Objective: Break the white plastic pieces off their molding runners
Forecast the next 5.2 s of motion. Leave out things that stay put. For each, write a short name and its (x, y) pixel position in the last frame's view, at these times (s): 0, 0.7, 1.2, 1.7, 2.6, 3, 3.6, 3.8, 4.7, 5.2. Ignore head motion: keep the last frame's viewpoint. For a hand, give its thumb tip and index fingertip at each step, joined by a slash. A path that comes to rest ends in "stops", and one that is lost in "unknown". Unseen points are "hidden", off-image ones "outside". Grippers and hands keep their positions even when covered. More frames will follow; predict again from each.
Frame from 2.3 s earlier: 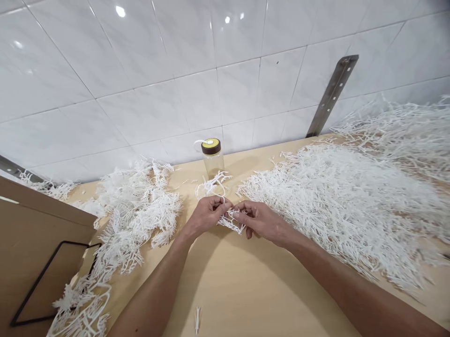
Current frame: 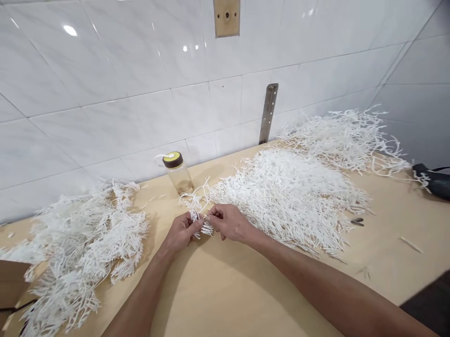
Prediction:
right hand: (208, 219)/(210, 223) (209, 218)/(211, 223) (210, 217)/(211, 223) (209, 218)/(209, 222) (213, 212)/(209, 214) (208, 220)/(205, 223) (209, 219)/(207, 223) (210, 221)/(207, 224) (216, 209)/(215, 212) (213, 211)/(211, 216)

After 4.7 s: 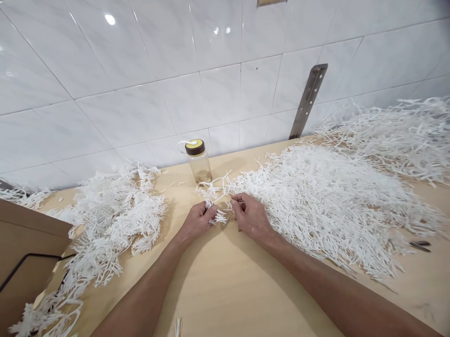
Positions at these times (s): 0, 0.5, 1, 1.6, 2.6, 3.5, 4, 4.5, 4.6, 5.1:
right hand: (233, 202)/(232, 204) (230, 203)/(228, 208) (224, 213)/(221, 215) (232, 207)/(233, 212) (224, 213)/(222, 216) (224, 213)/(222, 216) (225, 211)/(224, 214) stops

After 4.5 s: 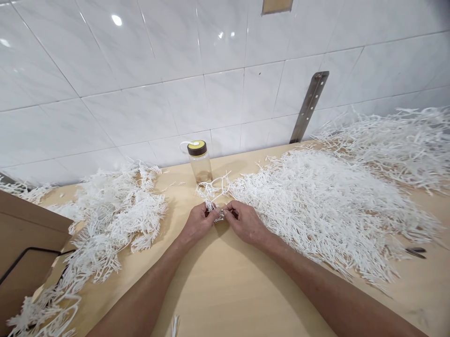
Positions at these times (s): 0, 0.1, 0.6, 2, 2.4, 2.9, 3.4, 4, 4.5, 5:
bunch of white plastic runners with pieces: (216, 211) (216, 211) (214, 211) (213, 209) (213, 209) (214, 210) (213, 205) (209, 203) stops
left hand: (222, 208)/(215, 217) (223, 209)/(215, 218) (222, 208)/(216, 219) (218, 207)/(213, 217) (219, 206)/(212, 217) (221, 207)/(215, 218) (219, 209)/(213, 218) (217, 205)/(215, 214) (214, 203)/(212, 212) (218, 206)/(214, 214)
right hand: (226, 212)/(225, 216) (227, 212)/(225, 215) (227, 212)/(227, 217) (225, 212)/(221, 216) (225, 214)/(221, 217) (225, 214)/(223, 218) (226, 213)/(229, 220) (232, 203)/(231, 207) (228, 204)/(233, 214) (224, 212)/(221, 213)

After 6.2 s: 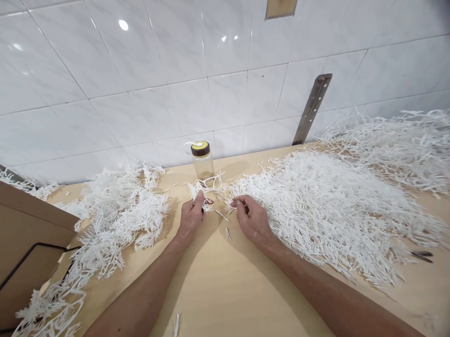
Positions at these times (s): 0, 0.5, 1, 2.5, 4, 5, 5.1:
bunch of white plastic runners with pieces: (202, 199) (205, 200) (213, 203) (217, 206) (214, 203) stops
left hand: (204, 192)/(212, 204) (210, 195)/(213, 203) (219, 198)/(222, 204) (227, 207)/(222, 219) (224, 210)/(224, 221) (226, 209)/(215, 218) (227, 209)/(216, 217)
right hand: (238, 203)/(234, 204) (232, 208)/(228, 206) (224, 216)/(224, 216) (230, 205)/(231, 214) (234, 201)/(237, 212) (232, 204)/(235, 213) (231, 205)/(235, 214)

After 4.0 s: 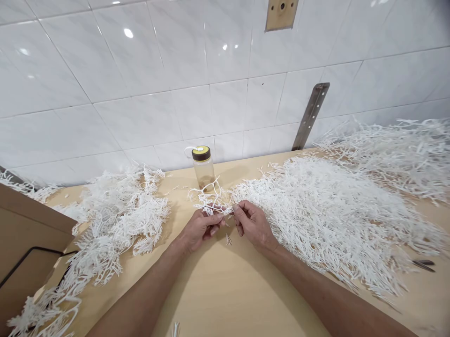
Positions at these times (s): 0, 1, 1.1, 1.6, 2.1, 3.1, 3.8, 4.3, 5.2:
left hand: (224, 215)/(224, 226) (226, 214)/(215, 223) (227, 214)/(217, 222) (226, 209)/(214, 220) (229, 212)/(215, 223) (225, 210)/(218, 218) (226, 208)/(217, 217) (227, 210)/(220, 220) (229, 213)/(218, 223)
right hand: (234, 206)/(237, 217) (232, 209)/(236, 219) (232, 210)/(236, 220) (236, 214)/(231, 209) (231, 213)/(230, 214) (235, 213)/(231, 212) (229, 214)/(227, 215) (231, 212)/(231, 216) (234, 214)/(233, 214)

